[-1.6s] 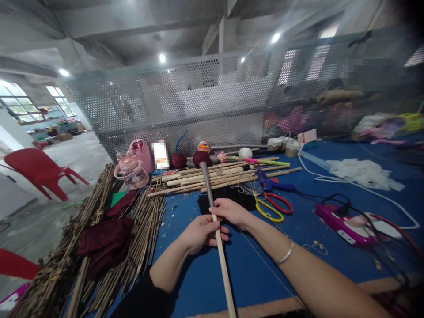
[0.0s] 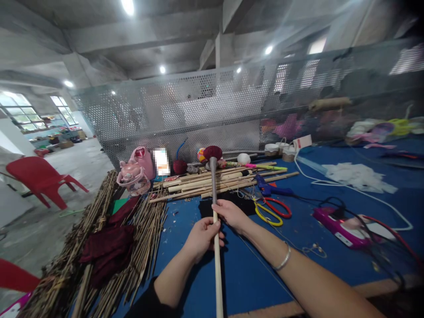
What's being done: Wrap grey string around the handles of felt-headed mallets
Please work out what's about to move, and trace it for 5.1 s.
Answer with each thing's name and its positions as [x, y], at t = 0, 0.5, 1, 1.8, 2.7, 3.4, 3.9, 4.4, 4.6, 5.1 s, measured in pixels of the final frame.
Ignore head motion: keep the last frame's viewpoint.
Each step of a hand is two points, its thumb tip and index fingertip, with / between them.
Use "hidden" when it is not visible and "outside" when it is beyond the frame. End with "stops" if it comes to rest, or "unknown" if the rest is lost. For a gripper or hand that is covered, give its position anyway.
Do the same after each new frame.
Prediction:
wooden mallet with maroon felt head: [215, 212] [219, 211] [214, 212] [212, 217] [218, 216] [214, 218] stops
grey string: [253, 253] [252, 253] [251, 253] [252, 259] [252, 252] [257, 255] [257, 255] [258, 257] [258, 257] [257, 261]
left hand: [222, 221]/[222, 225] [222, 218]/[225, 227] [219, 217]/[222, 227] [221, 229]/[223, 236] [226, 225]/[226, 225] [224, 225]/[220, 226] [224, 224]/[219, 225] [223, 229]/[223, 227] [222, 225]/[217, 226] [222, 224]/[218, 227]
right hand: [211, 205]/[216, 210] [216, 197]/[217, 205] [210, 198]/[213, 206] [207, 207]/[209, 216] [214, 207]/[215, 211] [213, 212]/[216, 215] [211, 214]/[213, 217] [213, 215]/[215, 218] [212, 212]/[215, 213] [209, 213]/[212, 216]

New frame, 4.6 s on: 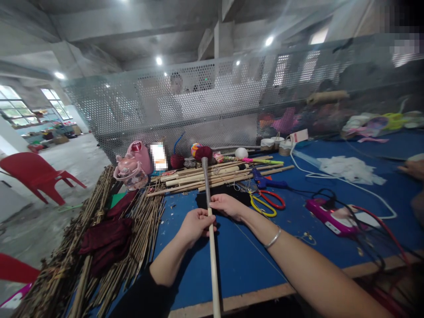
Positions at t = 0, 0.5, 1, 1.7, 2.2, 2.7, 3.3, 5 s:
wooden mallet with maroon felt head: [209, 210] [208, 211] [209, 211] [205, 208] [195, 210] stops
grey string: [252, 245] [250, 248] [251, 248] [248, 243] hidden hidden [226, 248] hidden
left hand: [218, 216]/[213, 217] [217, 215]/[214, 218] [217, 215]/[215, 220] [209, 209]/[211, 217] [196, 204]/[201, 214] stops

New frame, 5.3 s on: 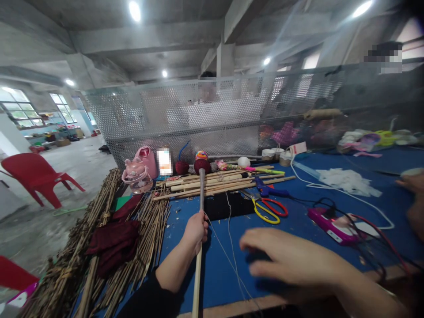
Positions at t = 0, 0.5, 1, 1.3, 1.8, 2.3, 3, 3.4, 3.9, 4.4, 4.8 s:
wooden mallet with maroon felt head: [201, 215] [204, 211] [206, 212] [210, 210] [213, 211] stops
grey string: [232, 265] [237, 259] [241, 253] [241, 253] [242, 253] [242, 255] [244, 256] [244, 255] [248, 255] [248, 255] [251, 254]
left hand: [204, 206]/[207, 218] [208, 207]/[210, 218] [213, 208]/[208, 213] [215, 209]/[213, 212] [217, 211]/[216, 219] [220, 211]/[222, 219] [219, 212]/[216, 217] [222, 214]/[220, 220] [222, 215]/[218, 221] [221, 216]/[218, 222] [224, 222]/[221, 225]
right hand: [253, 267]/[248, 254] [214, 220]/[207, 210] [210, 209]/[214, 213] [213, 207]/[209, 208] [214, 205]/[211, 208] [214, 205]/[211, 209] [212, 204]/[213, 207] [212, 206]/[213, 208] [215, 205]/[215, 208] [212, 206]/[214, 208] [209, 202]/[215, 206]

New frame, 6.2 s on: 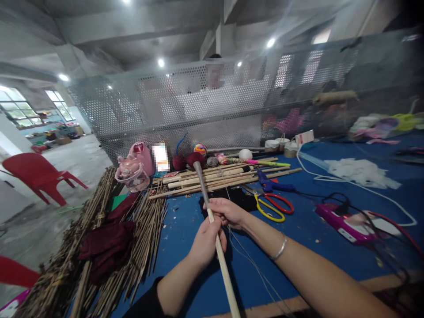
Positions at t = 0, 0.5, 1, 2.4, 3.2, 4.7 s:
grey string: [248, 256] [249, 256] [249, 255] [256, 258] [257, 262] [257, 262]
left hand: [220, 216]/[225, 224] [219, 220]/[214, 228] [219, 220]/[212, 229] [227, 227]/[221, 226] [222, 221]/[222, 225] [226, 225]/[225, 228]
right hand: [208, 205]/[207, 209] [208, 212]/[209, 214] [207, 212]/[211, 216] [213, 215]/[215, 213] [213, 211]/[214, 213] [211, 208]/[217, 212]

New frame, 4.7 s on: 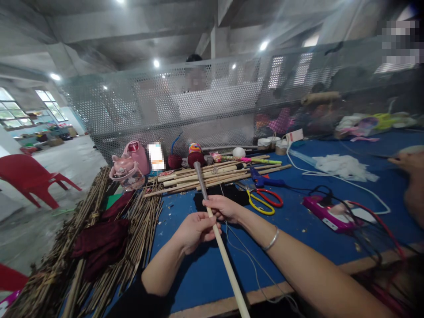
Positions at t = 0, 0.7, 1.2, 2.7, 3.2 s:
left hand: [218, 217]/[217, 221] [221, 221]/[214, 223] [211, 209]/[209, 216] [212, 215]/[206, 217] [210, 214]/[205, 218]

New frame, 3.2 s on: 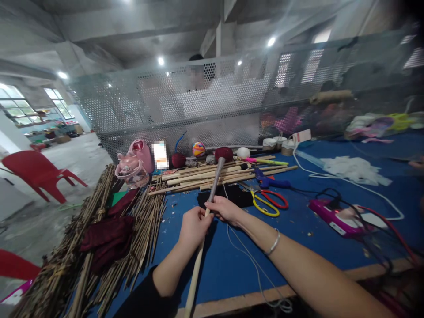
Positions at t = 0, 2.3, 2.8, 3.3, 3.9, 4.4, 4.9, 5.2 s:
wooden mallet with maroon felt head: [208, 210] [193, 214] [193, 211] [193, 210] [193, 210] [193, 210] [192, 210] [195, 206]
grey string: [248, 254] hidden [225, 261] [223, 261] [219, 261] [208, 274] [220, 265] [224, 262]
left hand: [214, 214]/[208, 218] [193, 203]/[197, 209] [194, 204]/[198, 210] [194, 202]/[198, 209] [194, 204]/[198, 209] [194, 202]/[198, 209] [194, 201]/[198, 209] [196, 200]/[200, 207]

